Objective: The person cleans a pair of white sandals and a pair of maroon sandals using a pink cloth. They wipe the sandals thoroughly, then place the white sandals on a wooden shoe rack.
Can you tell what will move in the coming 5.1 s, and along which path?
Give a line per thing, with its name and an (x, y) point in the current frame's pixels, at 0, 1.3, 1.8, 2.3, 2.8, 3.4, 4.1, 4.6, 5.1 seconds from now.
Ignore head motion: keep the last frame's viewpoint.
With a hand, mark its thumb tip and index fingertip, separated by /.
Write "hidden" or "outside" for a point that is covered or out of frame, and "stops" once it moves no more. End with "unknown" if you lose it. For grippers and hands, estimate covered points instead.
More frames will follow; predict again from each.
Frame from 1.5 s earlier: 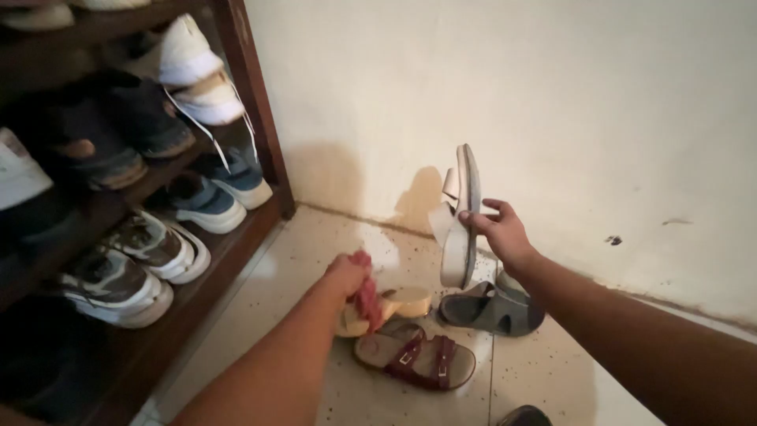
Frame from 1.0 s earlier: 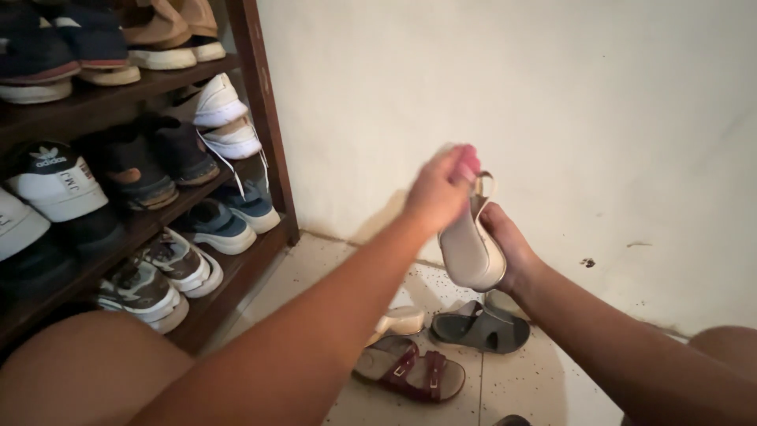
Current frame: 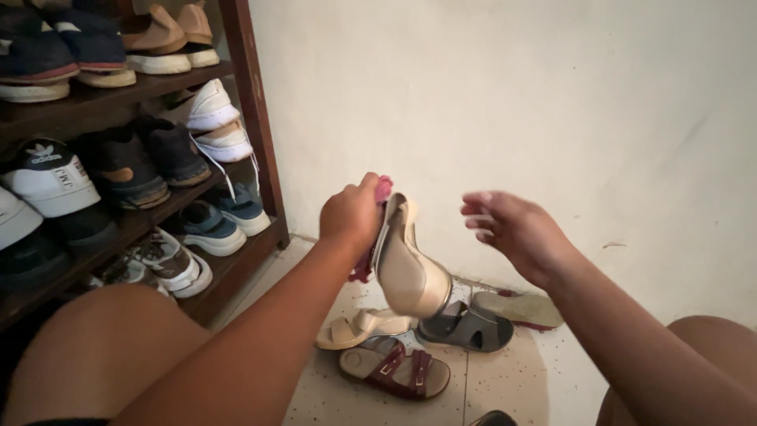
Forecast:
white two-strap wedge sandal: (406, 258) (429, 242) (457, 251) (463, 248) (459, 253) (451, 294) (459, 248) (469, 265) (440, 279)
pink cloth: (378, 201) (462, 233) (422, 171) (408, 218) (396, 245) (405, 250) (474, 247) (428, 276) (453, 224)
left hand: (374, 197)/(373, 189) (449, 260)/(457, 214) (417, 202)/(412, 157) (406, 234)/(398, 217) (420, 239)/(399, 248) (422, 230)/(414, 224) (471, 255)/(470, 221) (451, 200)/(459, 218) (465, 222)/(449, 199)
right hand: (478, 196)/(458, 203) (533, 186)/(440, 208) (474, 207)/(458, 211) (462, 221)/(453, 206) (442, 236)/(435, 219) (441, 257)/(434, 260) (482, 228)/(455, 220) (495, 234)/(476, 232) (470, 224)/(435, 224)

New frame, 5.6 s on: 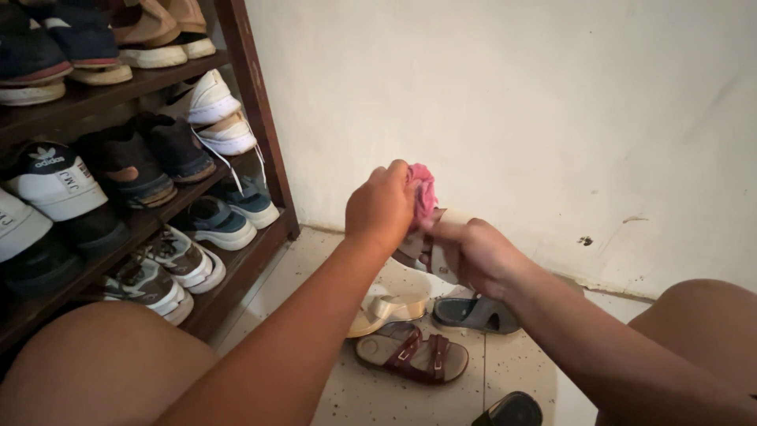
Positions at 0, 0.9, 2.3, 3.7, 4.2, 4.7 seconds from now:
white two-strap wedge sandal: (435, 254) (401, 301) (441, 280) (420, 282) (415, 232) (409, 220)
pink cloth: (421, 193) (458, 209) (423, 193) (423, 218) (374, 239) (358, 223)
left hand: (418, 181)/(405, 176) (465, 231)/(461, 184) (442, 216)/(411, 169) (430, 230)/(409, 219) (383, 213)/(365, 217) (360, 193)/(358, 204)
right hand: (427, 215)/(410, 226) (416, 322)/(396, 323) (432, 250)/(442, 244) (416, 282)/(423, 245) (429, 252)/(428, 207) (429, 242)/(430, 197)

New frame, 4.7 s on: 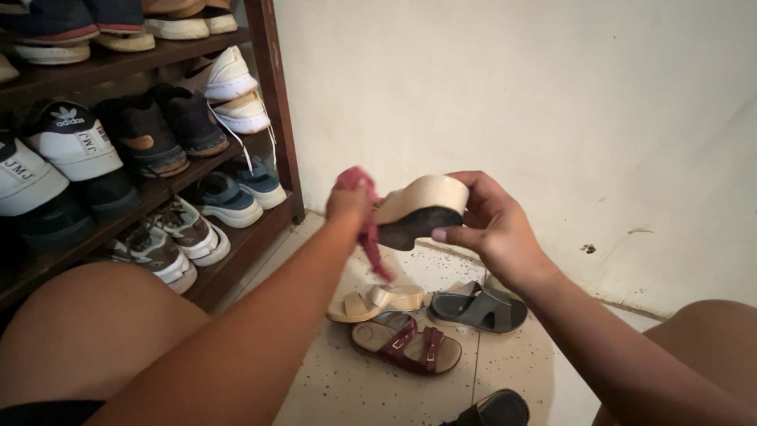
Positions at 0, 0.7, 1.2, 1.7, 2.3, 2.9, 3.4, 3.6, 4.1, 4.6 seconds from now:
white two-strap wedge sandal: (416, 211) (399, 237) (393, 225) (457, 223) (478, 227) (469, 204) (449, 222) (465, 215) (511, 185) (458, 242)
pink cloth: (362, 213) (394, 190) (377, 161) (436, 152) (484, 167) (483, 192) (458, 198) (474, 211) (501, 254) (445, 150)
left hand: (366, 183)/(363, 194) (403, 207)/(388, 196) (379, 176)/(364, 157) (442, 159)/(423, 143) (487, 140)/(462, 153) (484, 191)/(476, 187) (462, 199)/(453, 198) (474, 214)/(468, 209) (493, 224)/(495, 208) (441, 164)/(435, 121)
right hand: (435, 235)/(439, 190) (432, 265)/(396, 238) (442, 236)/(429, 188) (476, 205)/(439, 203) (486, 210)/(456, 206) (485, 201)/(454, 203) (466, 216)/(440, 223) (479, 215)/(455, 215) (525, 193)/(503, 188) (457, 229)/(432, 229)

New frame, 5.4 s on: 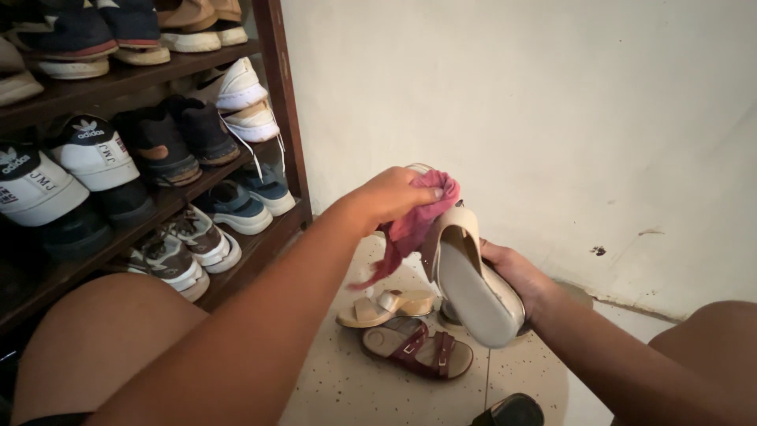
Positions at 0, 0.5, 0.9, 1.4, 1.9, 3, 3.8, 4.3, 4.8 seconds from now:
white two-strap wedge sandal: (466, 266) (447, 260) (482, 248) (495, 255) (427, 223) (342, 269) (408, 326) (405, 321) (396, 315)
white two-strap wedge sandal: (386, 309) (386, 309) (386, 309) (386, 309) (386, 309) (384, 270) (462, 319) stops
pink cloth: (420, 217) (395, 216) (409, 238) (435, 345) stops
left hand: (442, 189)/(440, 197) (390, 159)/(401, 168) (402, 201)/(410, 208) (437, 268)/(432, 272) (415, 227)/(412, 240) (335, 280)/(327, 284) (392, 328)/(392, 339) (389, 328)/(389, 341) (381, 327)/(380, 338)
right hand: (470, 242)/(451, 249) (458, 236)/(436, 253) (499, 234)/(477, 246) (511, 241)/(487, 254) (440, 218)/(418, 225) (402, 277)/(395, 266) (461, 317)/(474, 299) (474, 345)/(484, 348) (487, 335)/(486, 348)

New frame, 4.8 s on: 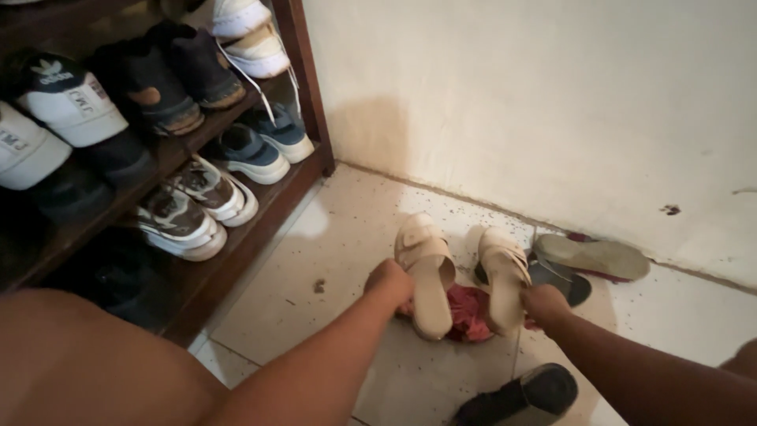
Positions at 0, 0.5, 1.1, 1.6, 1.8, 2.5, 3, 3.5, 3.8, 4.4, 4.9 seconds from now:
white two-strap wedge sandal: (426, 276) (427, 242) (444, 174) (466, 144) (468, 157) (437, 72) outside outside outside outside outside
white two-strap wedge sandal: (503, 279) (506, 229) (518, 178) (551, 160) (555, 157) (540, 65) outside outside outside outside outside
left hand: (409, 288)/(407, 300) (412, 255)/(398, 247) (430, 205)/(419, 196) (440, 183)/(429, 169) (445, 193)/(435, 181) (414, 113)/(399, 95) outside outside outside outside outside
right hand: (522, 294)/(520, 307) (528, 244)/(529, 248) (540, 201)/(545, 193) (572, 191)/(574, 182) (571, 191)/(571, 183) (542, 118)/(538, 108) outside outside outside outside outside

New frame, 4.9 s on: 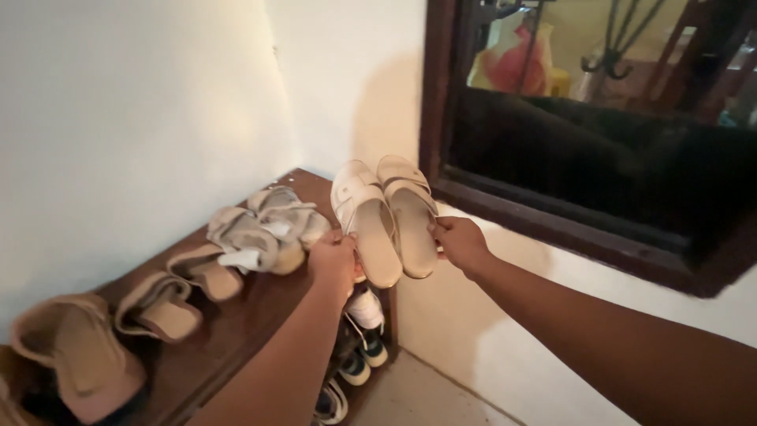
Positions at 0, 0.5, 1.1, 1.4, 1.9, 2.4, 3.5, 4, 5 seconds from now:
white two-strap wedge sandal: (367, 221) (326, 191) (325, 188) (326, 188) (321, 197) (314, 195) (314, 206) (321, 210) (312, 194)
white two-strap wedge sandal: (409, 215) (370, 186) (365, 179) (357, 168) (346, 162) (341, 185) (339, 181) (341, 187) (336, 176)
left hand: (355, 233)/(356, 237) (313, 205)/(314, 205) (314, 202)/(314, 202) (313, 204)/(315, 205) (307, 212)/(313, 221) (303, 207)/(299, 215) (313, 222)/(289, 201) (311, 225)/(289, 206) (315, 229)/(291, 205)
right hand: (430, 224)/(427, 226) (388, 192)/(389, 196) (382, 180)/(383, 185) (373, 166)/(376, 170) (359, 158)/(364, 166) (359, 183)/(363, 187) (328, 211)/(329, 180) (330, 201)/(330, 183) (328, 219)/(325, 183)

